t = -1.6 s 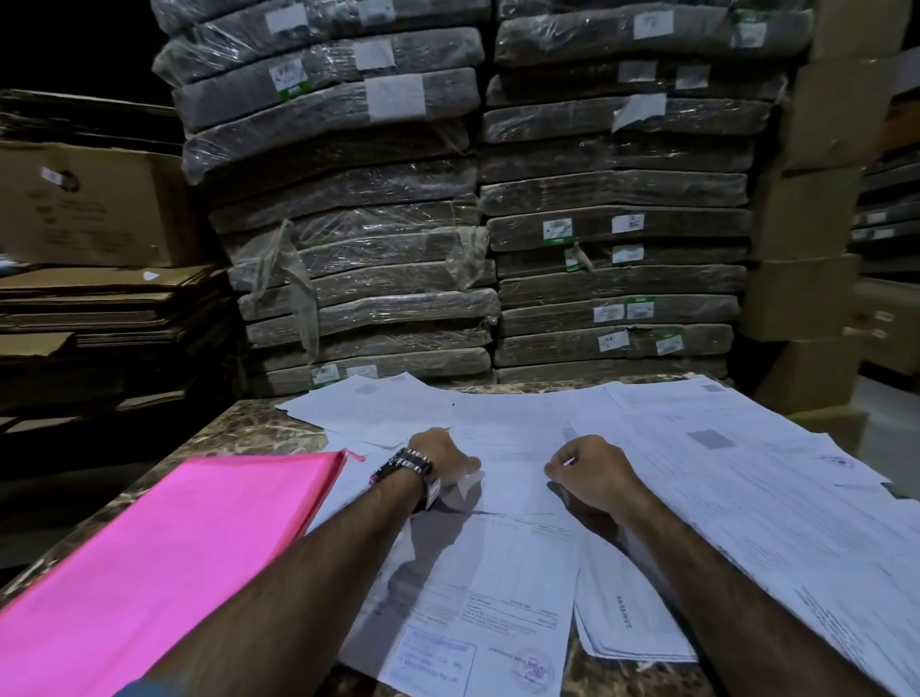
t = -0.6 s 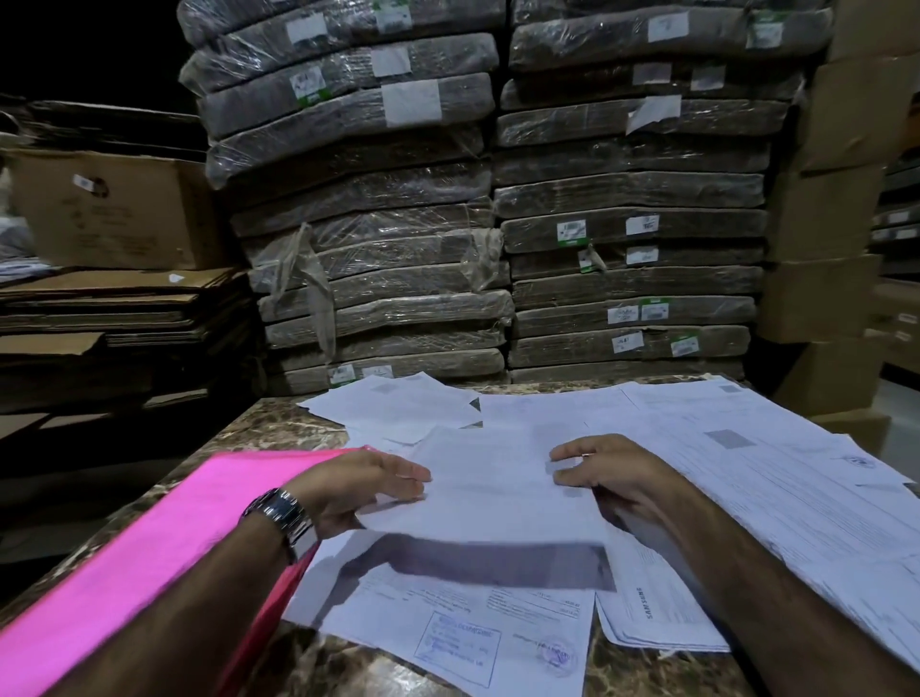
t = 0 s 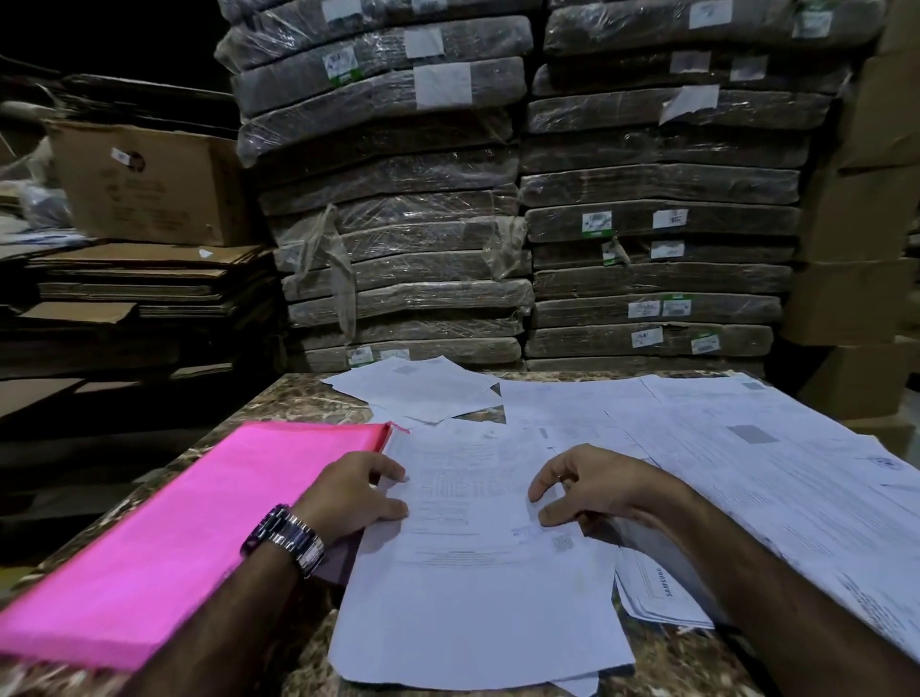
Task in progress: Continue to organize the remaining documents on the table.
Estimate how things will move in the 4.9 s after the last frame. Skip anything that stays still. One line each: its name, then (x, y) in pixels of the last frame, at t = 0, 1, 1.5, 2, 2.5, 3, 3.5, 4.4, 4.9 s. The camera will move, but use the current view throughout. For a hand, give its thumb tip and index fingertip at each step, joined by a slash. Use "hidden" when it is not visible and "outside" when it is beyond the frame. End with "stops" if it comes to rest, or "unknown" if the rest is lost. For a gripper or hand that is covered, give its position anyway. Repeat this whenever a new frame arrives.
printed sheet with two QR codes: (474, 546) (467, 561) (528, 535) (528, 535) (528, 535) (528, 535) (528, 535) hidden hidden
densely printed form with large QR code: (755, 467) (755, 467) (755, 467) (743, 462) (757, 463) (737, 448) (601, 463) (452, 548) (470, 552)
left hand: (411, 509)/(408, 474) (391, 515)/(389, 480) (479, 497)/(483, 462) (708, 502)/(671, 493) (747, 487)/(719, 483) (692, 473)/(692, 464) (527, 474)/(531, 455) (381, 574)/(372, 525) (413, 561)/(401, 531)
right hand: (543, 522)/(533, 503) (538, 535)/(546, 529) (564, 453)/(583, 468) (793, 476)/(838, 492) (819, 495)/(867, 496) (820, 486)/(821, 476) (677, 477)/(659, 444) (526, 564)/(528, 524) (551, 533)/(559, 506)

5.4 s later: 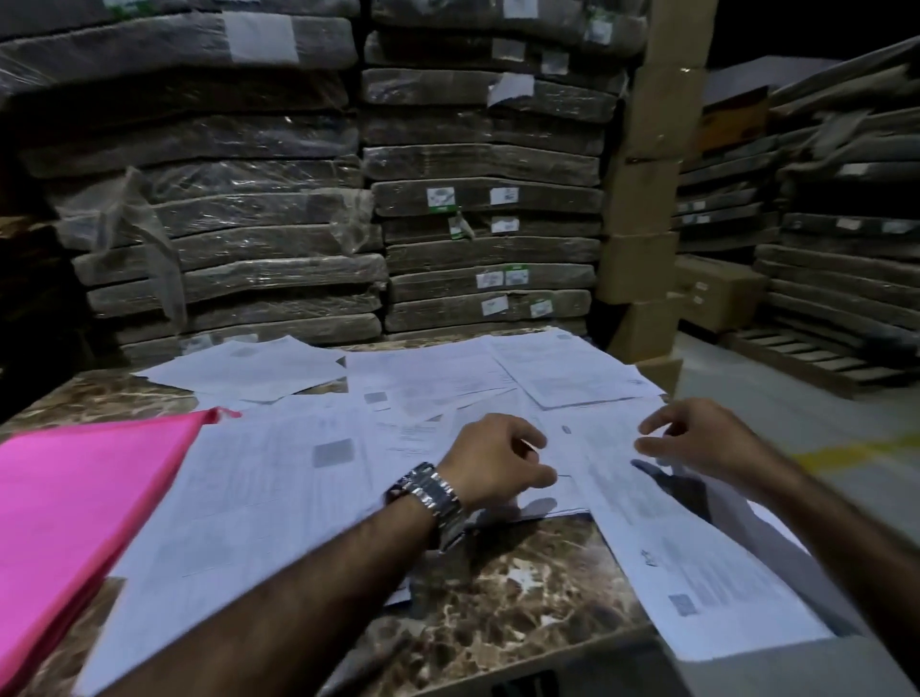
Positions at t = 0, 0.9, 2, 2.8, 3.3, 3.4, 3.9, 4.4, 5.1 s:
printed sheet with oval logo: (661, 517) (681, 508) (667, 479) (581, 454) (349, 494) (316, 502) (292, 528) (243, 492) (243, 492)
left hand: (559, 472)/(546, 445) (646, 514)/(599, 494) (620, 479)/(578, 456) (529, 464)/(529, 447) (263, 498)/(263, 462) (235, 507)/(229, 466) (208, 524)/(191, 486) (424, 439)/(412, 416) (579, 403)/(541, 403)
right hand: (634, 448)/(641, 443) (782, 514)/(810, 538) (757, 486)/(741, 471) (670, 473)/(657, 451) (404, 478)/(406, 458) (364, 481)/(374, 460) (328, 506)/(360, 465) (492, 404)/(510, 413) (619, 389)/(638, 382)

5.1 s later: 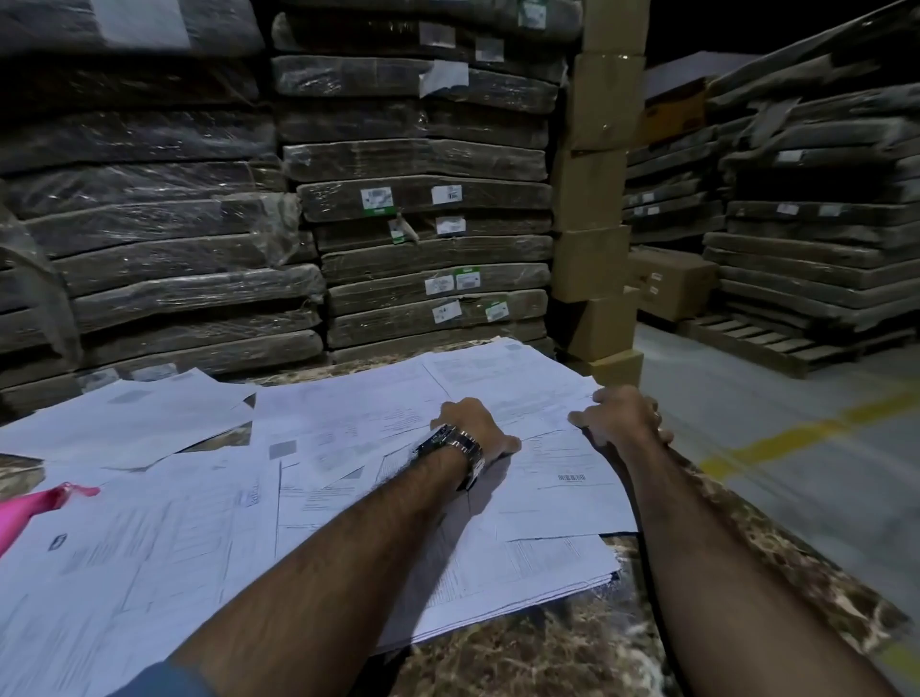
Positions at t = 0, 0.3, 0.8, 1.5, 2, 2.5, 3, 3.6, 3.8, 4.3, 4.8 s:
invoice sheet with purple stamps: (510, 388) (516, 383) (524, 369) (454, 404) (412, 426) (422, 484) (411, 503) (279, 511) (189, 569) (149, 627) (144, 639)
white sheet with barcode: (553, 486) (553, 486) (551, 482) (476, 534) (406, 572) (392, 644) outside outside outside outside outside
left hand: (530, 437)/(487, 439) (528, 443)/(481, 430) (499, 409)/(481, 416) (416, 443)/(414, 424) (351, 462)/(338, 458) (344, 469)/(339, 453) (361, 462)/(362, 434) (167, 462)/(166, 408) (66, 559)/(31, 482) outside (55, 640)/outside
right hand: (575, 414)/(597, 403) (585, 394)/(593, 375) (596, 392)/(601, 373) (534, 417)/(538, 407) (508, 433)/(508, 421) (518, 518)/(520, 512) (515, 558)/(531, 563) (338, 502)/(346, 457) (251, 539)/(276, 490) (203, 597)/(245, 540) (206, 610)/(256, 573)

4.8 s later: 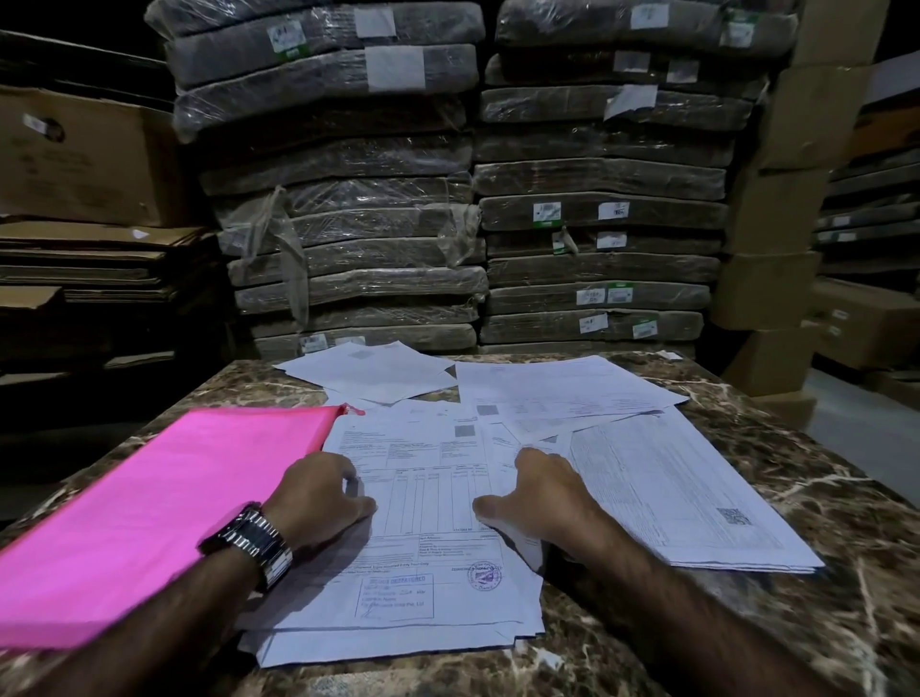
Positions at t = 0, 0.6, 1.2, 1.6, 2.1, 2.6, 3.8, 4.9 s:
stack of Samsung documents: (668, 492) (668, 492) (668, 492) (673, 469) (685, 474) (742, 487) (528, 503) (404, 523)
invoice sheet with purple stamps: (410, 514) (391, 481) (391, 481) (391, 481) (391, 481) (391, 481) (391, 481) hidden
left hand: (377, 493)/(353, 499) (530, 424)/(522, 406) (635, 493)/(594, 471) (633, 493)/(595, 469) (636, 488)/(611, 457) (628, 479)/(588, 450) (440, 484)/(449, 459) (353, 510)/(351, 446)
right hand: (476, 497)/(502, 484) (607, 414)/(610, 424) (703, 433)/(700, 450) (676, 433)/(686, 444) (703, 463)/(700, 447) (771, 509)/(748, 487) (572, 483)/(559, 459) (523, 482)/(527, 495)

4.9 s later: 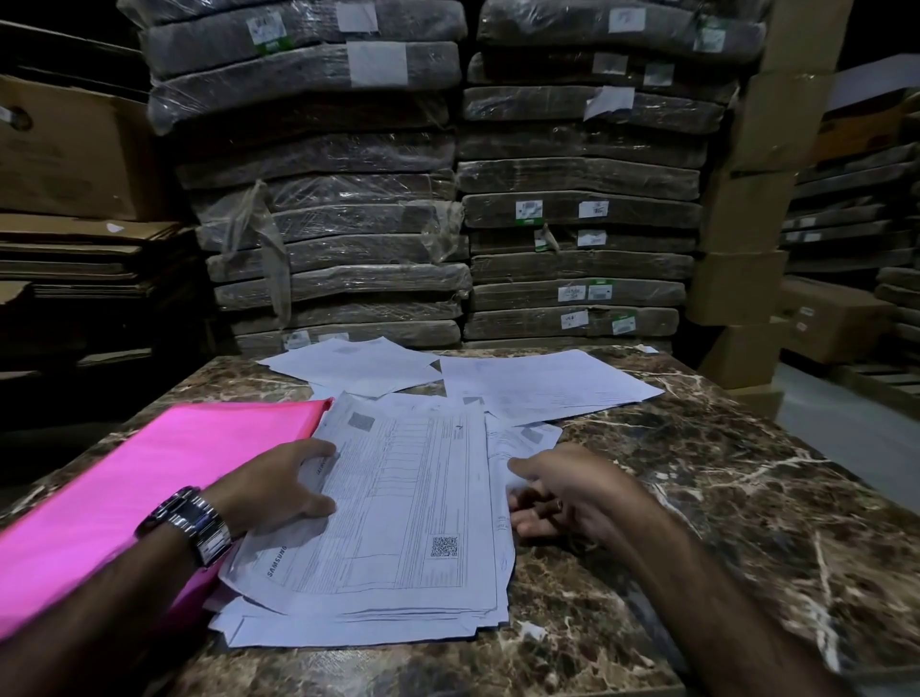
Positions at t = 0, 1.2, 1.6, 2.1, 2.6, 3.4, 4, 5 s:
stack of Samsung documents: (395, 503) (432, 523) (435, 520) (447, 561) (413, 557) (447, 348) (460, 375) (459, 380)
left hand: (342, 499)/(339, 438) (374, 501)/(346, 456) (380, 503)/(331, 457) (389, 535)/(389, 508) (353, 517)/(361, 478) (380, 356)/(383, 325) (404, 357)/(398, 331) (415, 383)/(413, 365)
right hand: (508, 468)/(512, 481) (515, 521)/(511, 488) (526, 528)/(517, 490) (519, 546)/(506, 515) (506, 544)/(491, 510) (522, 376)/(505, 337) (547, 367)/(538, 348) (518, 408)/(510, 394)

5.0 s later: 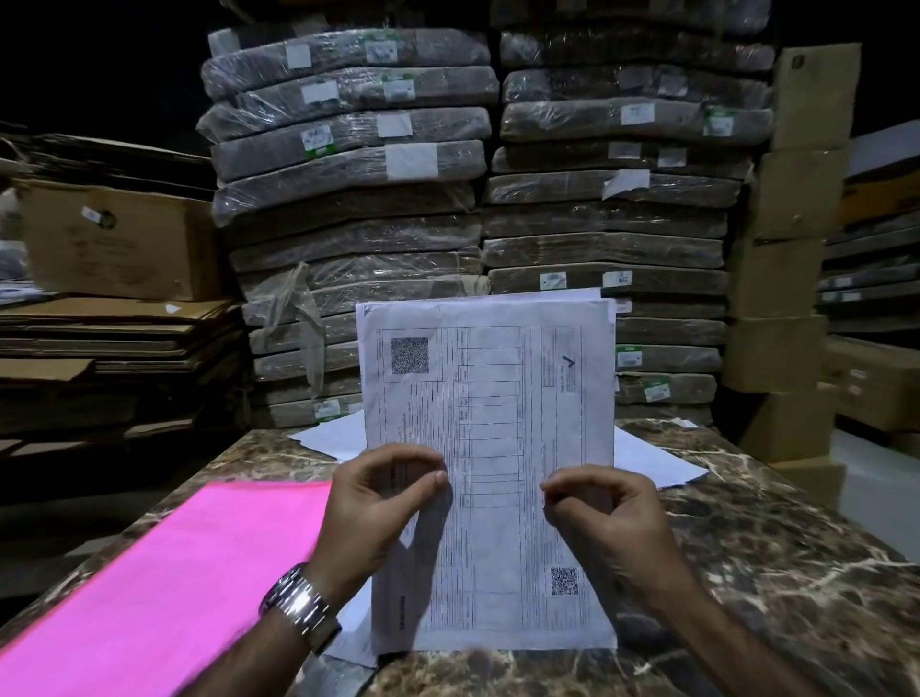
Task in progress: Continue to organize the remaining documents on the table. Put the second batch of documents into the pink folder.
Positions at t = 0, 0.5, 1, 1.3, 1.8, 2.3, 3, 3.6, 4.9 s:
pink zip folder: (165, 589) (165, 589) (165, 589) (165, 589) (165, 589) (160, 596) (167, 602) (172, 603) (210, 599)
stack of Samsung documents: (489, 474) (508, 525) (505, 577) (481, 592) (470, 578) (463, 579) (453, 579) (421, 582) (396, 570)
left hand: (444, 476)/(443, 457) (457, 511)/(460, 489) (455, 556)/(451, 536) (436, 565)/(433, 539) (395, 540)/(396, 523) (335, 517)/(351, 500) (282, 549)/(283, 559) (277, 539)/(291, 529) (300, 538)/(323, 501)
right hand: (551, 503)/(542, 490) (549, 511)/(542, 501) (548, 565)/(539, 552) (532, 578)/(521, 567) (526, 579)/(515, 559) (517, 576)/(507, 556) (511, 576)/(500, 554) (476, 570)/(463, 551) (449, 554)/(438, 538)

